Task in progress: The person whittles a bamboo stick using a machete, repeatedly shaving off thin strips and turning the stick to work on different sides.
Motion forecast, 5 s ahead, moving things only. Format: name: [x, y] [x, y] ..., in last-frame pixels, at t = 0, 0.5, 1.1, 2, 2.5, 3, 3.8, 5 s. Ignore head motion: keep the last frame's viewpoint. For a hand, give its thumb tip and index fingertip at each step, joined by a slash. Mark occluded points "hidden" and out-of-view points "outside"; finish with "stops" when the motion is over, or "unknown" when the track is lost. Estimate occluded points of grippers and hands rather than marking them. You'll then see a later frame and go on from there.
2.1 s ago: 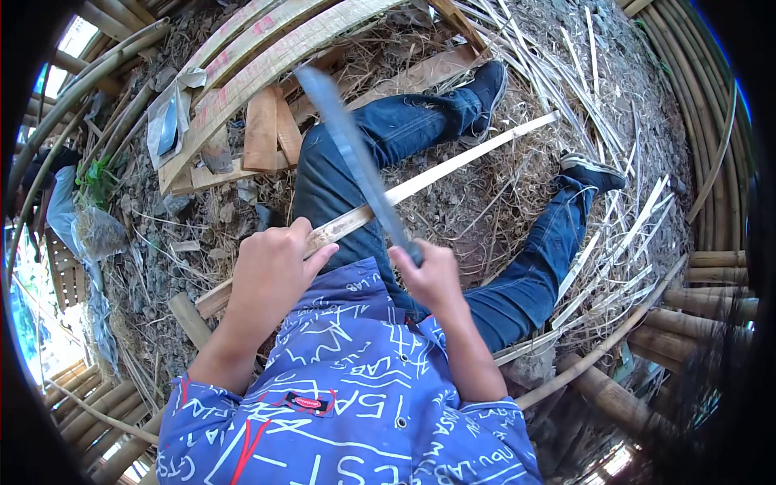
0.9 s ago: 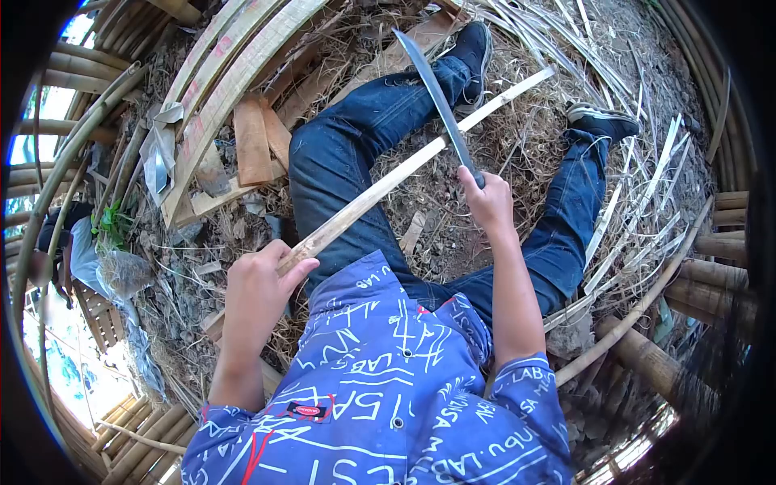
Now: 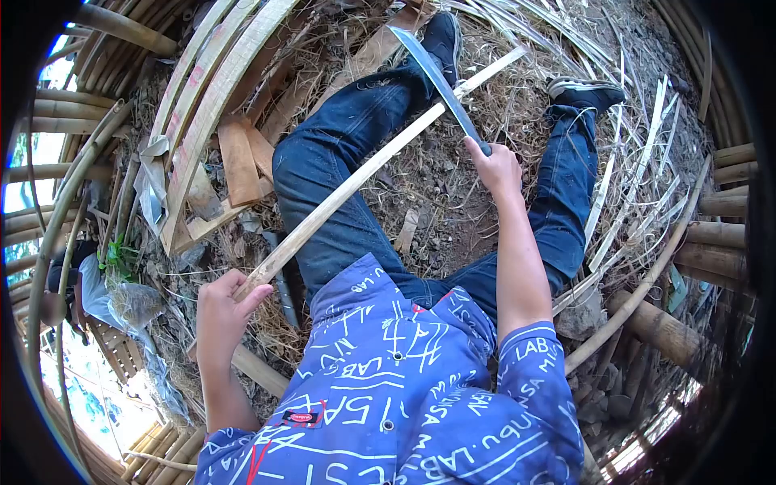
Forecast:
long flat bamboo stick: [353, 183] [341, 197] [341, 207] [362, 204] [368, 211] [367, 217] stops
steel machete with dark handle: [446, 93] [342, 155] [297, 187] [408, 118] [288, 225] [376, 155] [368, 147] [446, 132]
left hand: [270, 284]/[246, 288] [287, 271]/[259, 278] [293, 280]/[267, 280] [299, 299]/[277, 292] [314, 298]/[294, 298] [309, 293]/[294, 293] [312, 298]/[302, 306] [303, 299]/[295, 312]
right hand: [466, 137]/[481, 157] [378, 222]/[403, 230] [347, 240]/[379, 243] [429, 180]/[445, 192] [340, 268]/[372, 258] [416, 202]/[441, 209] [402, 209]/[420, 221] [473, 181]/[489, 197]

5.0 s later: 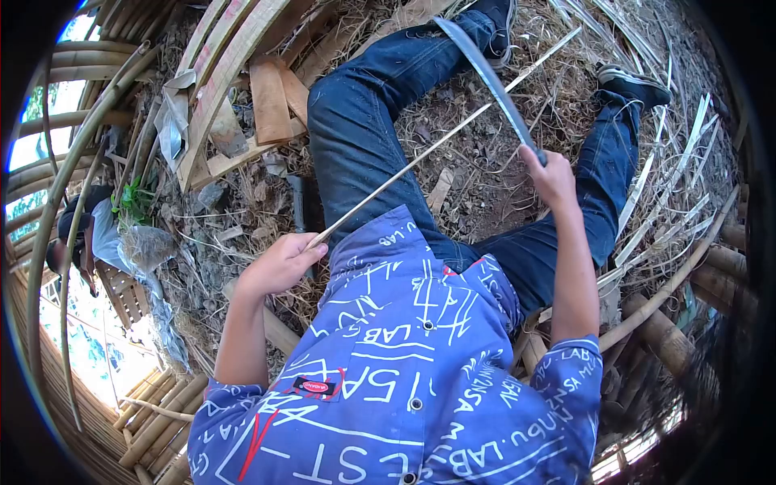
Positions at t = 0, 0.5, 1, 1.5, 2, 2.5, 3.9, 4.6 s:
long flat bamboo stick: [407, 167] [400, 159] [419, 160] [418, 160] [410, 155] [401, 152] [422, 135] [425, 138]
steel machete with dark handle: [497, 91] [515, 75] [347, 163] [335, 181] [482, 93] [477, 91] [466, 100] [523, 95]
left hand: [326, 244]/[316, 258] [309, 246]/[297, 263] [347, 231]/[336, 249] [351, 229]/[340, 245] [334, 232]/[323, 245] [329, 226]/[317, 242] [303, 233]/[292, 239] [296, 230]/[276, 238]
right hand: [520, 145]/[533, 166] [532, 120]/[547, 146] [397, 215]/[427, 211] [397, 220]/[433, 215] [515, 145]/[535, 166] [505, 143]/[526, 160] [498, 154]/[521, 167] [547, 141]/[563, 158]

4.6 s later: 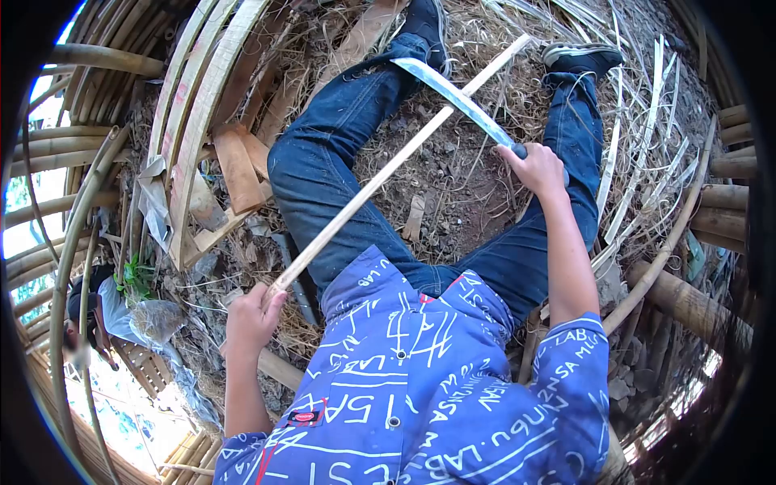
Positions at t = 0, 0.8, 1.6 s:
long flat bamboo stick: [378, 179] [369, 183] [365, 201]
steel machete with dark handle: [467, 107] [292, 232] [387, 125]
left hand: [281, 291]/[266, 301] [302, 284]/[280, 291] [302, 294]/[283, 302]
right hand: [499, 146]/[523, 157] [355, 267]/[392, 254] [436, 174]/[461, 184]

